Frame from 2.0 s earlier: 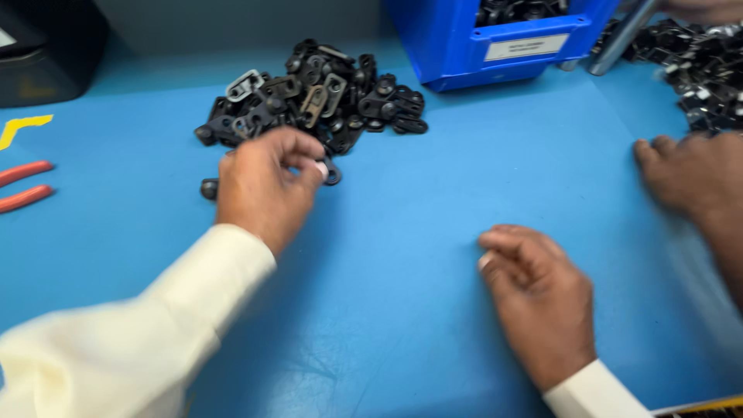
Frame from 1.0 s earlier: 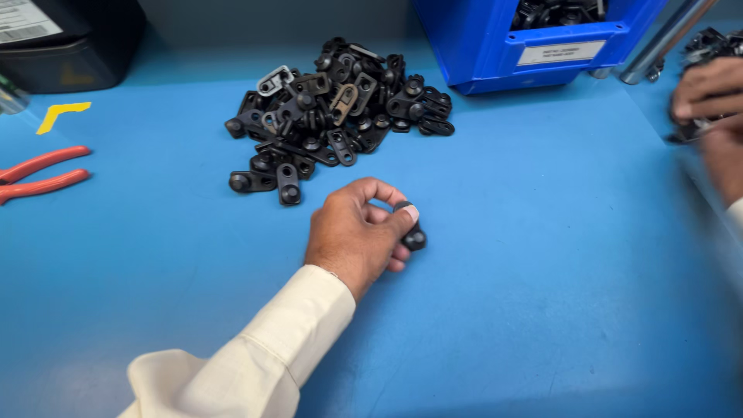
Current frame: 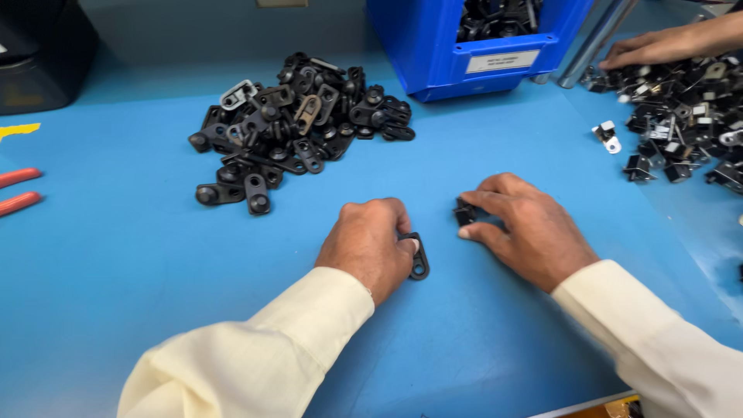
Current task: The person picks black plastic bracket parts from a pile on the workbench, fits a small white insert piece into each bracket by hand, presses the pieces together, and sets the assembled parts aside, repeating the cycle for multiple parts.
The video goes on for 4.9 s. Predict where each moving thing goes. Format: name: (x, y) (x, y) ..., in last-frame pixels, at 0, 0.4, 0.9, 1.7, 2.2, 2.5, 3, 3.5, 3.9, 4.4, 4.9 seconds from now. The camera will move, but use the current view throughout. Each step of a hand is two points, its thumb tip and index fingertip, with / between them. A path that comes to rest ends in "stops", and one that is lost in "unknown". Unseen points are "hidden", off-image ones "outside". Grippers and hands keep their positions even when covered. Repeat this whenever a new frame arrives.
black plastic bracket cover: (416, 257) (431, 265) (427, 263) (430, 265) (422, 259) (422, 258) (431, 249) (426, 244) (431, 235) (431, 259) (433, 263)
metal switch piece with white insert: (466, 212) (445, 224) (449, 224) (441, 247) (436, 251) (434, 258) (442, 244) (441, 244) (438, 235) (428, 247) (433, 251)
left hand: (411, 246)/(404, 239) (420, 254)/(406, 263) (412, 252)/(400, 263) (409, 252)/(407, 262) (407, 252)/(404, 263) (405, 250)/(405, 251) (419, 248)/(424, 246) (422, 252)/(402, 231) (425, 259)/(421, 239) (436, 264)/(426, 232) (447, 270)/(429, 237)
right hand: (461, 233)/(463, 197) (448, 234)/(446, 208) (440, 238)/(447, 203) (446, 255)/(447, 232) (437, 267)/(441, 241) (438, 275)/(426, 243) (441, 253)/(442, 238) (442, 241)/(440, 237) (434, 241)/(438, 231) (446, 246)/(444, 260) (446, 248)/(453, 272)

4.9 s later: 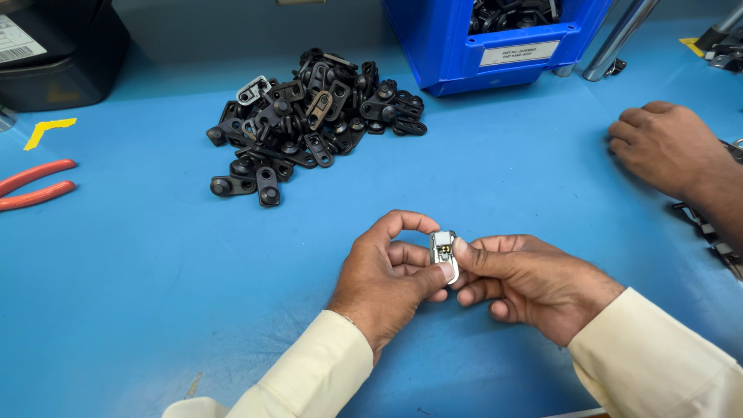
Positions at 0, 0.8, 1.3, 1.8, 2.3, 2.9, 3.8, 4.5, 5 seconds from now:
black plastic bracket cover: (443, 260) (437, 274) (441, 274) (439, 264) (447, 261) (455, 270) (450, 257) (479, 246) (493, 237)
metal switch piece with white insert: (443, 248) (438, 262) (444, 261) (440, 257) (448, 249) (459, 259) (450, 248) (474, 244) (498, 236)
left hand: (456, 268)/(440, 234) (439, 287)/(435, 249) (443, 283)/(441, 245) (442, 272)/(438, 242) (455, 266)/(444, 238) (461, 282)/(461, 245) (456, 262)/(439, 234) (500, 254)/(458, 225) (497, 221)/(492, 228)
right hand: (458, 246)/(464, 270) (459, 255)/(452, 275) (464, 259)/(462, 271) (461, 257)/(465, 261) (471, 267)/(461, 277) (478, 272)/(468, 282) (476, 265)/(465, 273) (499, 256)/(493, 268) (529, 237)/(510, 249)

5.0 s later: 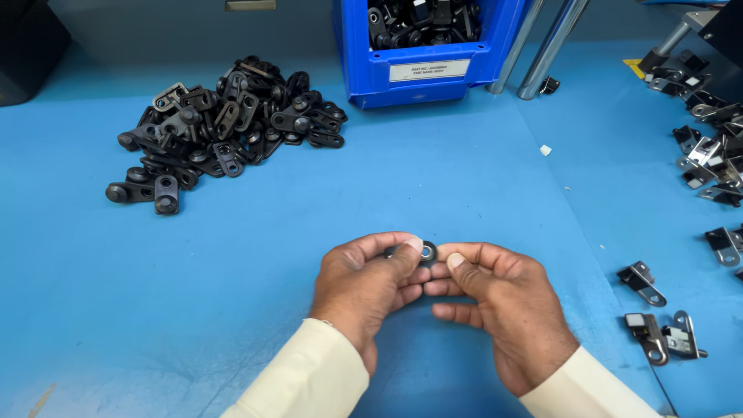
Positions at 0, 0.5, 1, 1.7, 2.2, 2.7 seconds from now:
black plastic bracket cover: (418, 252) (416, 252) (441, 245) (431, 249) (474, 34) hidden
metal switch piece with white insert: (423, 252) (411, 256) (457, 243) (438, 242) (475, 26) hidden
left hand: (417, 238)/(418, 243) (443, 242)/(420, 237) (456, 259)/(437, 223) (430, 270)/(421, 246) (407, 292)/(402, 272) (336, 252)/(340, 232)
right hand: (454, 254)/(438, 265) (447, 268)/(440, 250) (474, 243)/(459, 246) (459, 235)/(445, 239) (460, 68)/(463, 46) (637, 194)/(642, 178)

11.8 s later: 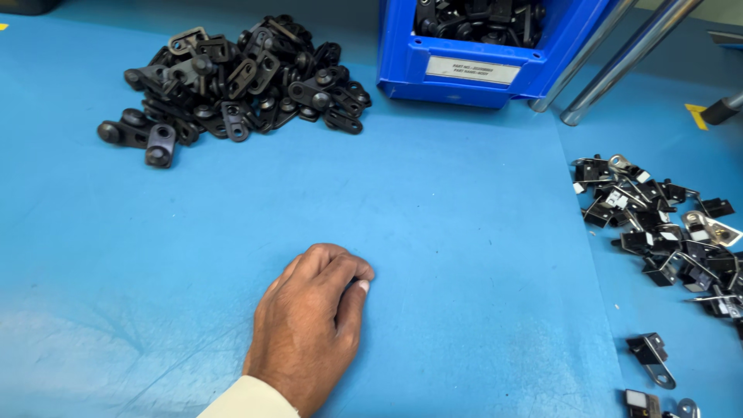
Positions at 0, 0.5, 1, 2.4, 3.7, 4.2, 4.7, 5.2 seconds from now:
black plastic bracket cover: (160, 145) (160, 145) (160, 145) (160, 145) (282, 210) (324, 248) (331, 241) (343, 244)
metal switch piece with white insert: hidden hidden hidden hidden (490, 262) (390, 228) (359, 230) (362, 222)
pile of metal switch pieces: (662, 226) (664, 233) (666, 240) (649, 223) (620, 206) stops
left hand: (359, 285)/(369, 277) (362, 284)/(372, 276) (361, 283)/(370, 276) (358, 276)/(360, 270) (283, 213)/(280, 199) (300, 232)/(296, 220) (329, 228)/(323, 218) (333, 227)/(325, 234)

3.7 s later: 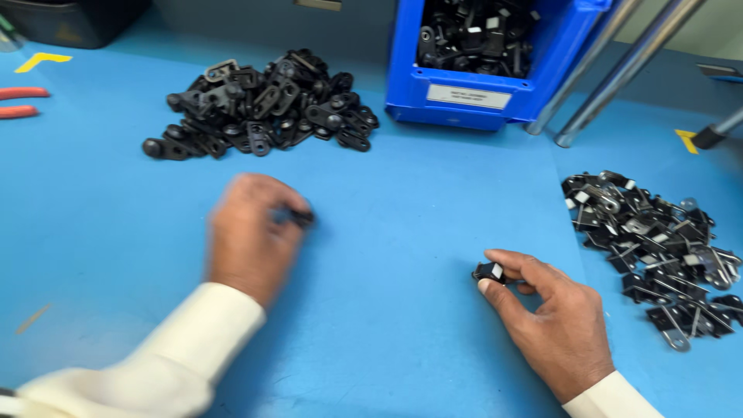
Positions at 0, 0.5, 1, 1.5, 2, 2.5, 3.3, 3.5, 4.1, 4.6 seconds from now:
black plastic bracket cover: (296, 216) (332, 250) (338, 245) (350, 248) (370, 255) (365, 246) (370, 250) (370, 251) (372, 229) (369, 233)
metal switch piece with white insert: (490, 273) (395, 238) (365, 239) (368, 232) (383, 237) (377, 246) (383, 230) (378, 231) (389, 229) (385, 228)
left hand: (296, 222)/(294, 209) (311, 239)/(308, 228) (338, 237)/(333, 228) (341, 236)/(334, 242) (360, 246)/(356, 253) (360, 247)/(352, 242) (370, 232)/(362, 227) (360, 231)/(360, 227) (384, 248)/(364, 220) (368, 244)/(357, 229)
right hand: (481, 286)/(487, 251) (391, 248)/(394, 231) (361, 254)/(365, 228) (365, 246)/(371, 220) (381, 251)/(388, 227) (381, 260)/(377, 235) (377, 242)/(380, 227) (373, 243)/(382, 230) (396, 226)/(396, 225) (384, 229)/(390, 226)

